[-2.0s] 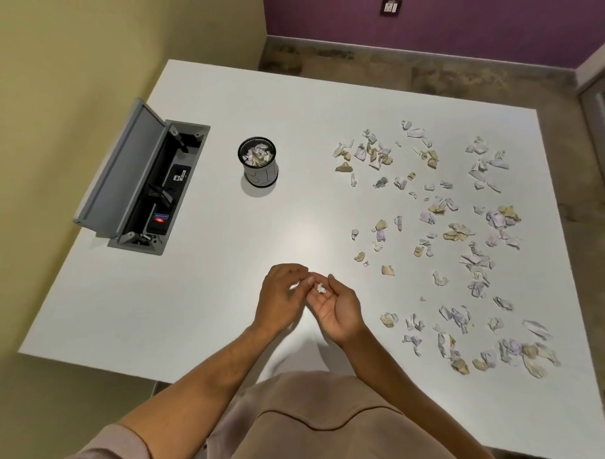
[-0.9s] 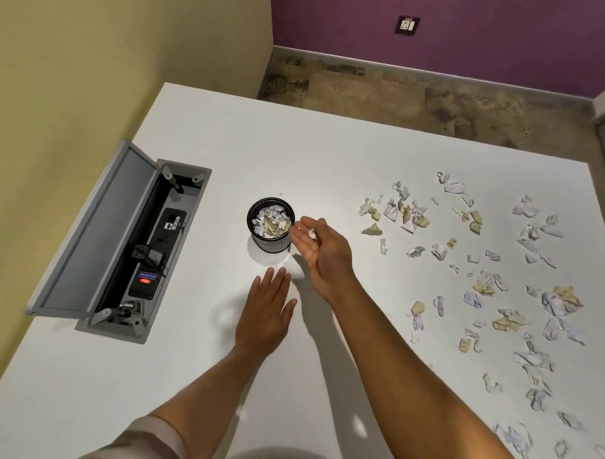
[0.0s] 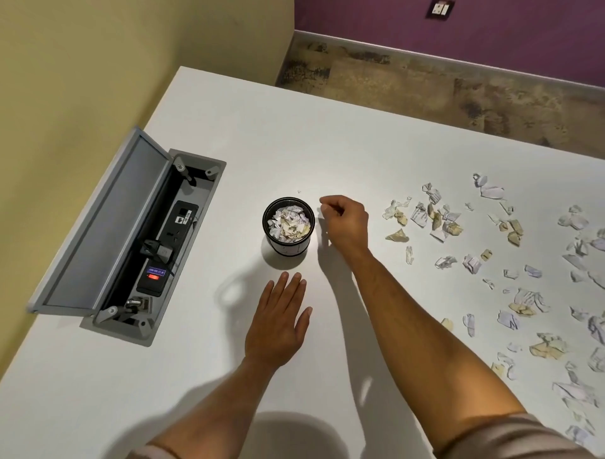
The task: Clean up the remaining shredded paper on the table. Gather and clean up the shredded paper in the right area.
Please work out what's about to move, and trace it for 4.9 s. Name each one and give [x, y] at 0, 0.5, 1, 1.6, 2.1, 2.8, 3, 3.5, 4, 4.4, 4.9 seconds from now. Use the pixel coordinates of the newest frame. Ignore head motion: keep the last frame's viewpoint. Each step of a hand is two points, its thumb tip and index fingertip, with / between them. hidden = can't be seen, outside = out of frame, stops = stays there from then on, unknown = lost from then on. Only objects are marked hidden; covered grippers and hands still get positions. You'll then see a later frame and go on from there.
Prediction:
left hand: [306, 308]/[302, 281] [307, 308]/[302, 281] [307, 309]/[301, 281] [306, 308]/[301, 281] [305, 310]/[302, 284] [401, 421]/[386, 375] [426, 426]/[410, 378] [466, 418]/[450, 376] [564, 458]/[532, 391] outside outside/[488, 457]
right hand: [326, 208]/[321, 202] [301, 195]/[305, 202] [318, 207]/[311, 205] [303, 209]/[295, 197] [372, 270]/[364, 258] outside outside outside outside outside outside

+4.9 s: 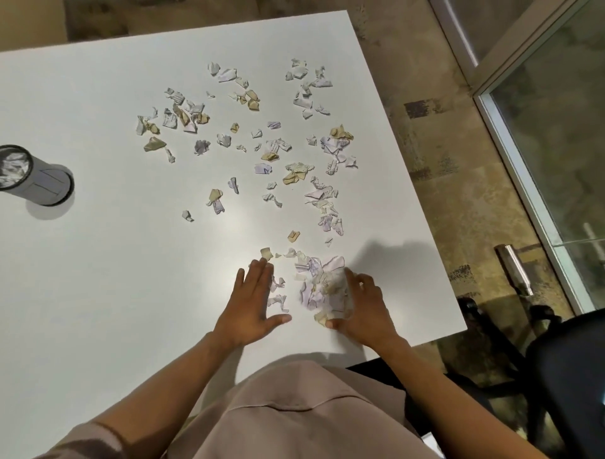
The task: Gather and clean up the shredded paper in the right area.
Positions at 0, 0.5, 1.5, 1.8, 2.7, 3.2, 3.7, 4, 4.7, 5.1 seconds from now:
bunch of white, yellow and lilac paper scraps: [320, 284] [306, 272] [309, 266] [304, 256] [124, 199] [98, 195] [76, 191] [48, 180] outside outside
small bunch of white and pink paper scraps: hidden hidden hidden [259, 252] outside outside hidden hidden hidden hidden
left hand: [290, 314]/[269, 265] [312, 300]/[292, 243] [278, 267]/[282, 276] [264, 258]/[260, 254] [9, 167]/outside outside [14, 176]/[28, 167] outside [64, 245]/[54, 232] [65, 246]/[54, 232]
right hand: [325, 322]/[346, 269] [297, 293]/[323, 239] [317, 269]/[315, 270] [305, 263]/[309, 264] [119, 207]/[104, 198] [92, 203]/[78, 196] [76, 199]/[50, 194] [38, 185]/[26, 179] [5, 173]/[0, 180] [5, 179]/outside

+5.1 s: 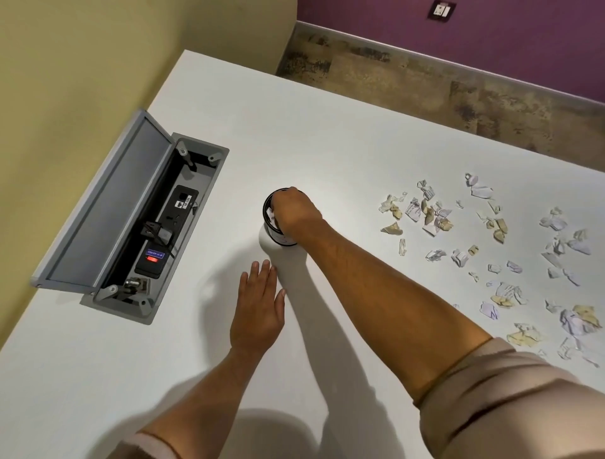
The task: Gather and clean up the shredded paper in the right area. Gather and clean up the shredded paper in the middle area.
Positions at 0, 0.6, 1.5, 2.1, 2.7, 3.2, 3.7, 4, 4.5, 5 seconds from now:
bunch of white, yellow and lilac paper scraps: [271, 216] [273, 217] hidden hidden [289, 212] stops
bunch of white and lilac paper scraps: hidden hidden hidden hidden hidden [556, 400] [556, 400] [556, 400] [551, 392] [524, 388]
left hand: [279, 291]/[271, 268] [279, 291]/[271, 268] [279, 290]/[270, 268] [280, 292]/[271, 269] [316, 315]/[316, 291] [405, 440]/[385, 377] [403, 444]/[388, 384] [406, 444]/[390, 384] [428, 345]/[400, 307] [486, 340]/[467, 300]
right hand: [285, 218]/[286, 219] [284, 213]/[279, 214] [282, 213]/[281, 219] [284, 215]/[286, 223] [421, 276]/[412, 259] outside/[538, 451] [463, 454]/[506, 450] [494, 426]/[527, 411] [531, 416]/[559, 402] [538, 374]/[552, 354]

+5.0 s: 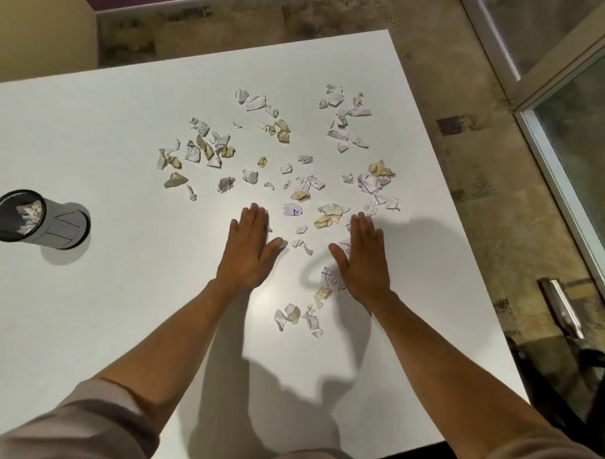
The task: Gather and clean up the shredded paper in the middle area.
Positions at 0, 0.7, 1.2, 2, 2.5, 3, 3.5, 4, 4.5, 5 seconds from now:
bunch of white and lilac paper scraps: [340, 260] [314, 249] [321, 280] [319, 288] [322, 305] [311, 308] [320, 309] [300, 290] [190, 276] [126, 266]
small bunch of whitish paper scraps: hidden hidden hidden hidden hidden hidden [293, 302] [237, 294] [85, 271] outside
left hand: [279, 238]/[262, 211] [306, 257]/[307, 234] [297, 322]/[277, 257] [302, 317]/[314, 251] [310, 336]/[288, 269] [296, 313]/[306, 298] [291, 307]/[290, 314] [244, 291]/[241, 294] [103, 272]/[101, 278] outside
right hand: [335, 243]/[355, 219] [312, 256]/[318, 231] [320, 306]/[340, 259] [310, 303]/[330, 252] [318, 334]/[338, 272] [325, 312]/[315, 304] [322, 306]/[325, 321] [292, 291]/[291, 282] [178, 276]/[173, 269] [112, 264]/[105, 257]

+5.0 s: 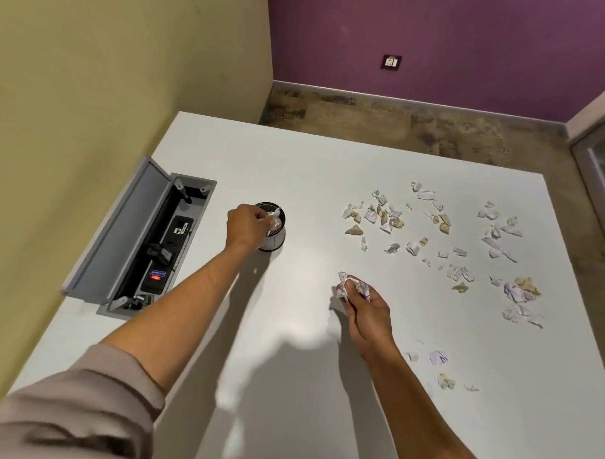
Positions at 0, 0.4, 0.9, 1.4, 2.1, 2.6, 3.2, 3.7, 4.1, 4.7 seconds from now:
bunch of white and lilac paper scraps: [351, 289] [334, 284] [328, 289] [330, 298] [317, 293] [300, 243] [257, 218] [260, 223] hidden hidden
left hand: [272, 219]/[269, 229] [263, 220]/[264, 215] [268, 217]/[266, 213] [271, 222]/[269, 227] [253, 219]/[258, 214] [284, 299]/[283, 282] stops
right hand: [347, 284]/[344, 278] [330, 281]/[326, 276] [323, 287]/[321, 281] [323, 295]/[321, 288] [311, 291]/[309, 284] [292, 242]/[292, 237] [265, 221]/[266, 224] [270, 214]/[257, 212] [261, 224]/[263, 231] [262, 221]/[263, 229]

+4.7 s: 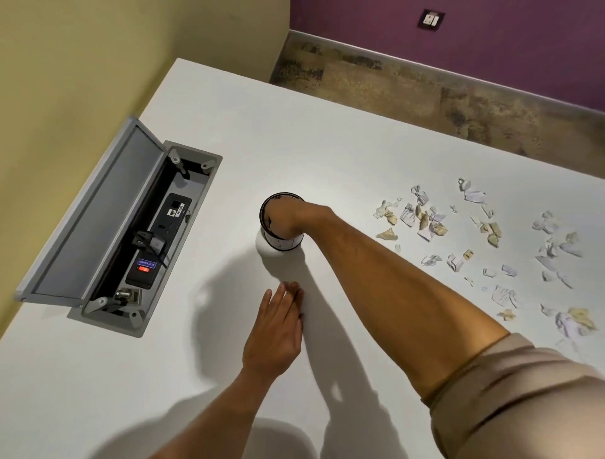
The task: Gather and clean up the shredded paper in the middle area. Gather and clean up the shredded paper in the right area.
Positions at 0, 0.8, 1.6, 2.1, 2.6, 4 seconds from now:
small pile of lilac and yellow paper scraps: [479, 416] [479, 416] [477, 421] [463, 392] [456, 390] [444, 397]
cluster of lilac and tan paper scraps: [575, 326] [575, 326] [575, 326] [575, 326] [575, 326] [557, 318]
left hand: [299, 317]/[298, 290] [334, 349]/[334, 325] [405, 385]/[398, 350] [407, 386]/[397, 348] [408, 385]/[398, 348] [431, 362]/[430, 336]
right hand: [280, 220]/[281, 231] [420, 325]/[407, 305] [458, 428]/[502, 427] [500, 432]/[537, 428] [456, 403]/[472, 372] [564, 318]/[583, 307]

